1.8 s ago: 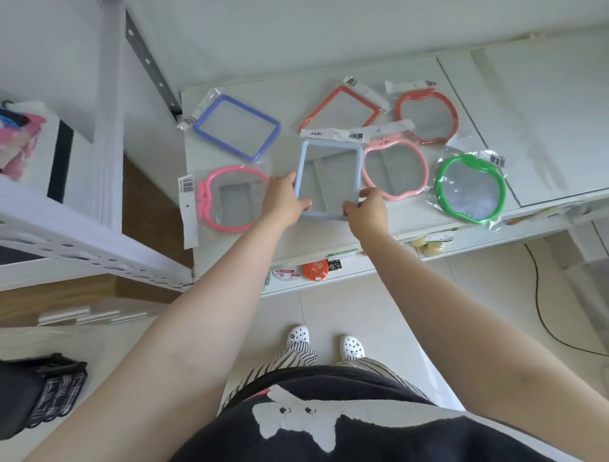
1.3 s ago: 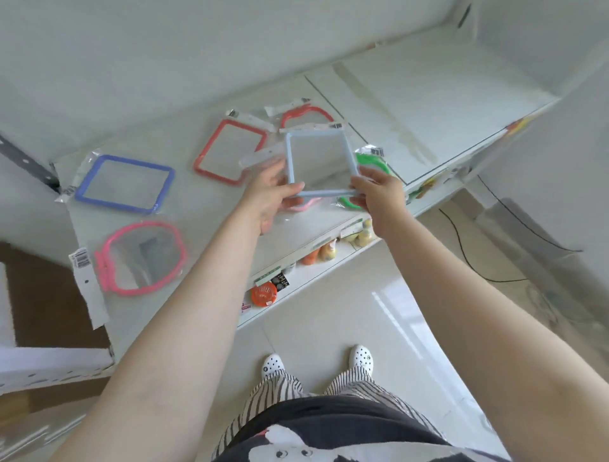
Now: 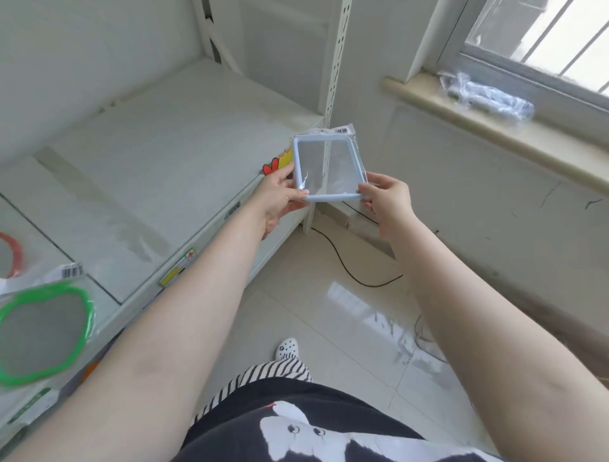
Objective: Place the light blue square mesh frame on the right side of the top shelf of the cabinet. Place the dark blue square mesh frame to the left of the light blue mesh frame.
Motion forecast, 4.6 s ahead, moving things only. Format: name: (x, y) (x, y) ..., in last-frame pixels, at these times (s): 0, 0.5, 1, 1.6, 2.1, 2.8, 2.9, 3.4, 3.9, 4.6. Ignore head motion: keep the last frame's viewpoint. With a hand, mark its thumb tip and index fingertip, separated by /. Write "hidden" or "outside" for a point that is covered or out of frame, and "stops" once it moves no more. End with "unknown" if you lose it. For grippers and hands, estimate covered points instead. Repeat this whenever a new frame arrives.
light blue rectangular frame: (328, 168) (303, 112) (269, 105) (235, 96) (225, 90) stops
left hand: (308, 196)/(298, 166) (295, 130)/(281, 112) (278, 121)/(253, 115) (245, 109)/(229, 105) (233, 106)/(225, 104) (243, 110)/(226, 102) (242, 123)/(225, 116) (226, 191)/(207, 179) (132, 374)/(99, 360) outside
right hand: (361, 189)/(358, 175) (334, 119)/(334, 114) (299, 102)/(295, 97) (262, 98)/(258, 89) (251, 97)/(251, 90) (262, 95)/(255, 89) (264, 105)/(253, 99) (250, 164)/(233, 155) (179, 305)/(154, 297) outside

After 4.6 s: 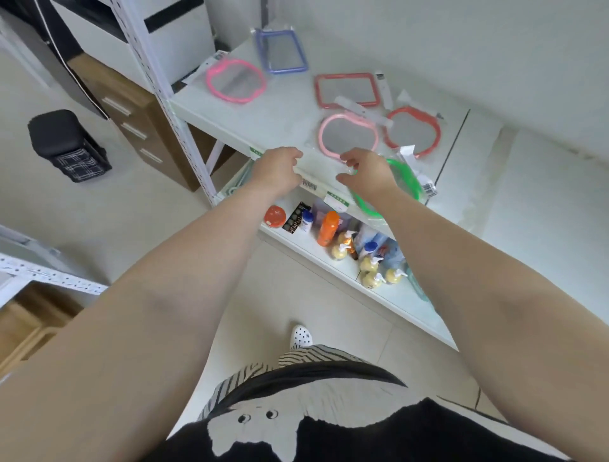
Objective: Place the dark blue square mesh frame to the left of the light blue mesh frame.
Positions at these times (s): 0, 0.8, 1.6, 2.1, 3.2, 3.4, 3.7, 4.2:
dark blue rectangular frame: (283, 51) (283, 51) (283, 51) (286, 51) (285, 107) (294, 146) (330, 240) (434, 403)
left hand: (297, 174)/(299, 150) (232, 95)/(243, 82) (262, 58)/(253, 55) (269, 62)/(263, 61) (240, 117)/(259, 92) (246, 152)/(270, 124) (281, 236)/(312, 209) (374, 388)/(408, 354)
right hand: (339, 177)/(344, 157) (279, 107)/(290, 97) (296, 62)/(306, 56) (299, 62)/(304, 64) (275, 144)/(298, 141) (283, 188)/(305, 184) (313, 289)/(336, 288) outside

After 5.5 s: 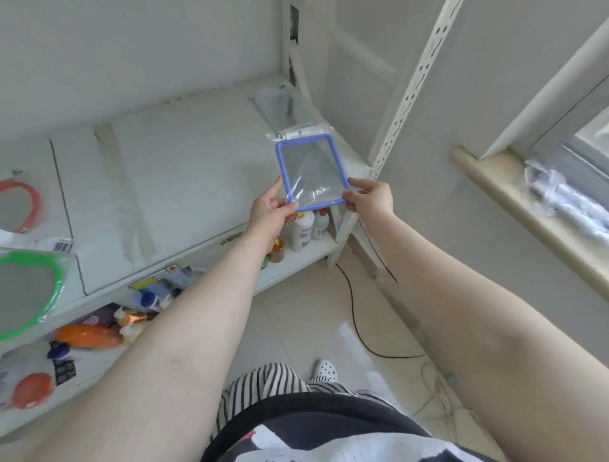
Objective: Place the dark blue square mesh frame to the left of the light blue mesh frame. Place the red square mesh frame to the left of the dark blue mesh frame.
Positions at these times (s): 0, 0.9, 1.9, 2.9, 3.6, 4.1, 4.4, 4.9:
dark blue rectangular frame: (312, 172) (246, 139) (243, 123) stops
left hand: (298, 207)/(281, 177) (236, 162)/(226, 148) (258, 134)/(218, 119) (257, 144)/(250, 128) (185, 281)/(175, 255) outside outside outside
right hand: (346, 195)/(349, 181) (273, 148)/(273, 141) (281, 125)/(294, 119) (282, 138)/(280, 127) (229, 258)/(215, 247) outside/(35, 447) outside outside

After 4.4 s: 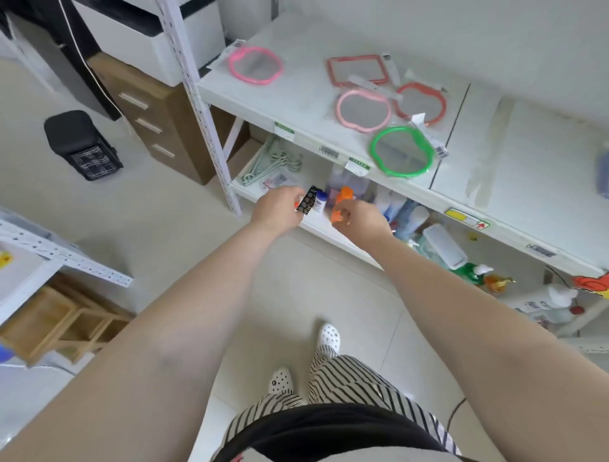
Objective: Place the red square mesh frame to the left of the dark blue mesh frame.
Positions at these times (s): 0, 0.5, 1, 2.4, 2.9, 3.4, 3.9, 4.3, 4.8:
red rectangular frame: (358, 71) (358, 71) (358, 71) (362, 85) (337, 60) (328, 51) (312, 116) (329, 189) (395, 315)
left hand: (295, 212)/(303, 198) (275, 141)/(280, 123) (269, 88)/(282, 75) (331, 58)/(334, 57) (306, 50)/(308, 46) (289, 32)/(295, 15) (250, 93)/(278, 75) (263, 163)/(300, 147) (330, 294)/(375, 275)
right hand: (336, 223)/(335, 213) (307, 144)/(305, 134) (305, 102)/(309, 95) (346, 79)/(349, 83) (334, 58)/(347, 58) (315, 50)/(331, 43) (278, 118)/(301, 113) (281, 195)/(310, 199) (352, 350)/(387, 356)

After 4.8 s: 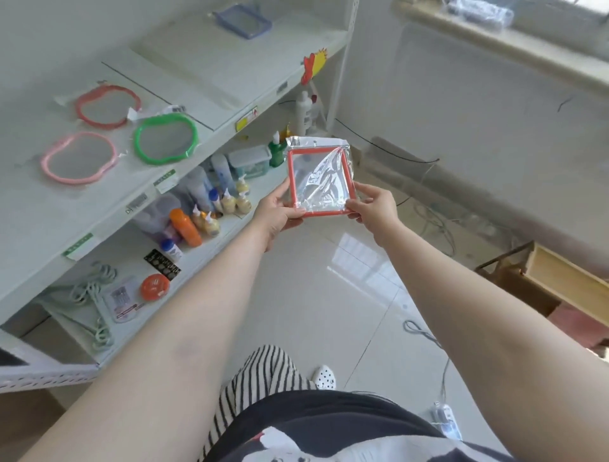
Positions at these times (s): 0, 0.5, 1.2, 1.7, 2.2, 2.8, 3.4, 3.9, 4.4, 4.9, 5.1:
red rectangular frame: (320, 181) (354, 132) (348, 67) (322, 33) (265, 32) (227, 43) (223, 43) (218, 36) stops
left hand: (304, 214)/(295, 177) (338, 154)/(330, 127) (336, 84)/(328, 65) (322, 47)/(306, 32) (269, 45)/(250, 39) (233, 53)/(218, 44) (244, 48)/(206, 37) (238, 39)/(199, 28) (237, 37)/(200, 25) (246, 26)/(242, 21) (256, 35)/(251, 28)
right hand: (348, 205)/(352, 184) (377, 153)/(379, 137) (370, 82)/(369, 71) (346, 41)/(342, 31) (289, 33)/(280, 27) (251, 39)/(241, 36) (251, 25)/(252, 20) (249, 29)/(253, 25) (248, 24)/(250, 17) (262, 21)/(257, 14) (274, 28)/(267, 22)

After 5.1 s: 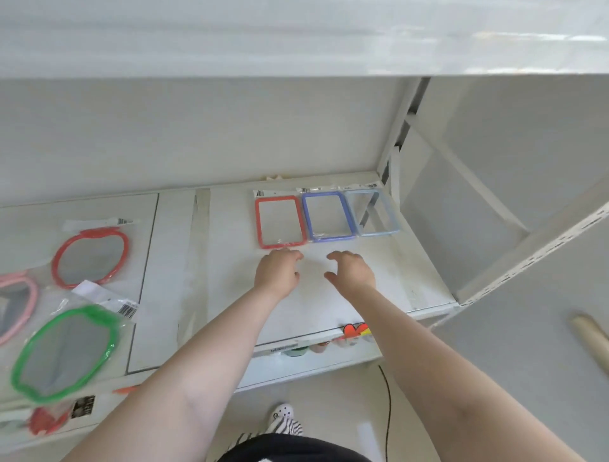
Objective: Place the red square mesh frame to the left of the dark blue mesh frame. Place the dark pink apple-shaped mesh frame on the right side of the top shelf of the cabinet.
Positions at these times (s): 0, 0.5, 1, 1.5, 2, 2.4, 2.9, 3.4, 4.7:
left hand: (293, 270)/(300, 253) (318, 365)/(328, 337) outside/(234, 431) outside outside outside outside outside outside
right hand: (327, 270)/(330, 253) (363, 364)/(362, 346) (284, 442)/(280, 405) outside outside outside outside outside outside

